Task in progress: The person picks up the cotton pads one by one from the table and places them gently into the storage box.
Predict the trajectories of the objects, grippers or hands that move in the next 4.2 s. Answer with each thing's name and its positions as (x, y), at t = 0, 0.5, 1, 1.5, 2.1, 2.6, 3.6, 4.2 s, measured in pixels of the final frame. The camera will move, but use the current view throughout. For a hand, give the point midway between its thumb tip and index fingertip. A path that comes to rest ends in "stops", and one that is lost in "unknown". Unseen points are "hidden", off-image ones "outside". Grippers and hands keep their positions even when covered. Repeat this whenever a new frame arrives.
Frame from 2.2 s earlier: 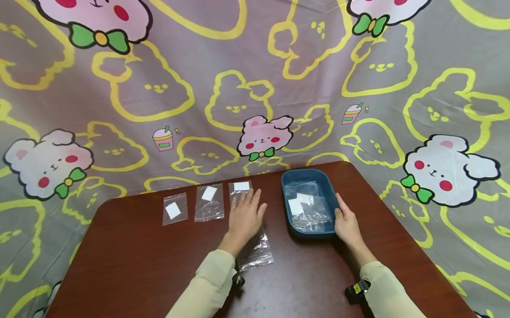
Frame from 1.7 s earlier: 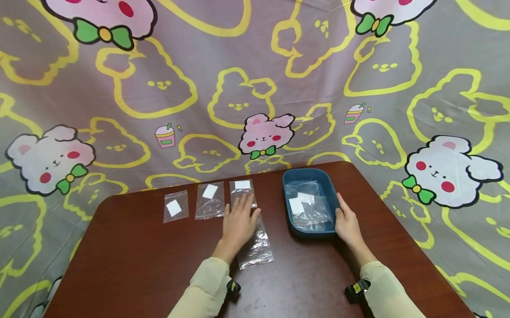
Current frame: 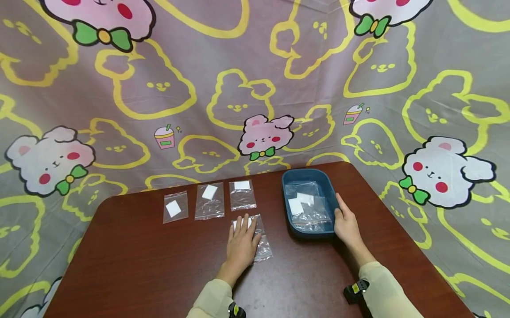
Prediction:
clear plastic bag with white cotton pad: (252, 238) (250, 235) (250, 236) (248, 233) (239, 222) (232, 211) (235, 205) (246, 200)
left hand: (258, 227) (251, 228) (249, 229) (247, 227) (240, 210) (232, 199) (235, 194) (247, 193)

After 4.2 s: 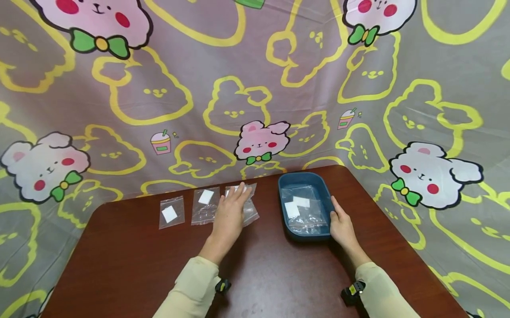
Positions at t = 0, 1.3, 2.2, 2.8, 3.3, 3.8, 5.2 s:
clear plastic bag with white cotton pad: (244, 205) (282, 202) (306, 204) (309, 205) (310, 206) (310, 208) (302, 208)
left hand: (245, 198) (286, 193) (312, 193) (316, 190) (316, 193) (312, 192) (230, 187)

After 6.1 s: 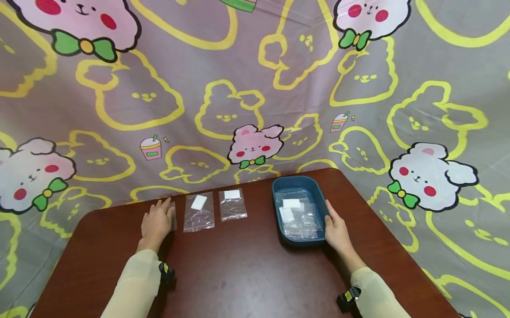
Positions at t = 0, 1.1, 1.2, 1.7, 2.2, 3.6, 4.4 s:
small clear plastic bag with white cotton pad: (163, 218) (164, 216) (164, 216) (164, 215) (163, 215) (149, 198) (145, 189)
left hand: (170, 203) (172, 211) (171, 211) (169, 212) (167, 213) (151, 192) (144, 187)

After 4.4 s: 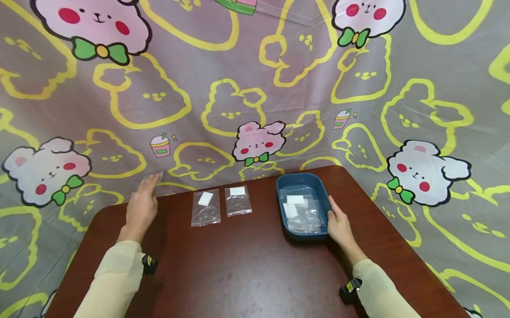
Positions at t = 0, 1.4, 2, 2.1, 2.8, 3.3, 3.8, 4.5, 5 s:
small clear plastic bag with white cotton pad: (154, 184) (189, 177) (216, 175) (222, 175) (259, 174) (288, 178) (303, 180) (309, 183) (309, 201)
left hand: (154, 182) (191, 177) (219, 176) (224, 175) (263, 175) (292, 178) (308, 181) (314, 183) (313, 185)

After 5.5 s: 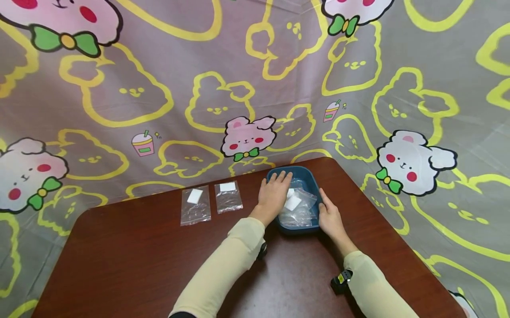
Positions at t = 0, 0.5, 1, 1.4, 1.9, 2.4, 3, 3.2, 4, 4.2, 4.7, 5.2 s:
clear plastic bag with white cotton pad: (195, 205) (195, 205) (195, 205) (195, 205) (195, 205) (196, 203) (195, 203) (194, 202) (193, 201) (193, 201) (189, 197) (187, 193)
left hand: (289, 179) (264, 176) (236, 177) (213, 183) (202, 191) (203, 195) (201, 197) (200, 198) (195, 200) (194, 201) (192, 196) (190, 190)

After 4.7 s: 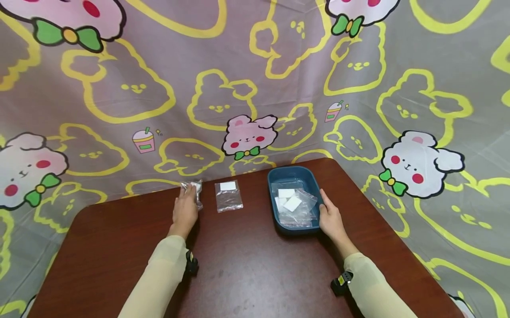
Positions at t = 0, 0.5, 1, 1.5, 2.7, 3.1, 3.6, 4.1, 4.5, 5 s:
clear plastic bag with white cotton pad: (190, 195) (189, 191) (187, 190) (194, 187) (224, 180) (236, 180) (255, 179) (271, 179) (289, 180) (300, 182)
left hand: (192, 195) (190, 188) (189, 186) (195, 185) (224, 179) (236, 179) (255, 177) (272, 177) (288, 179) (300, 180)

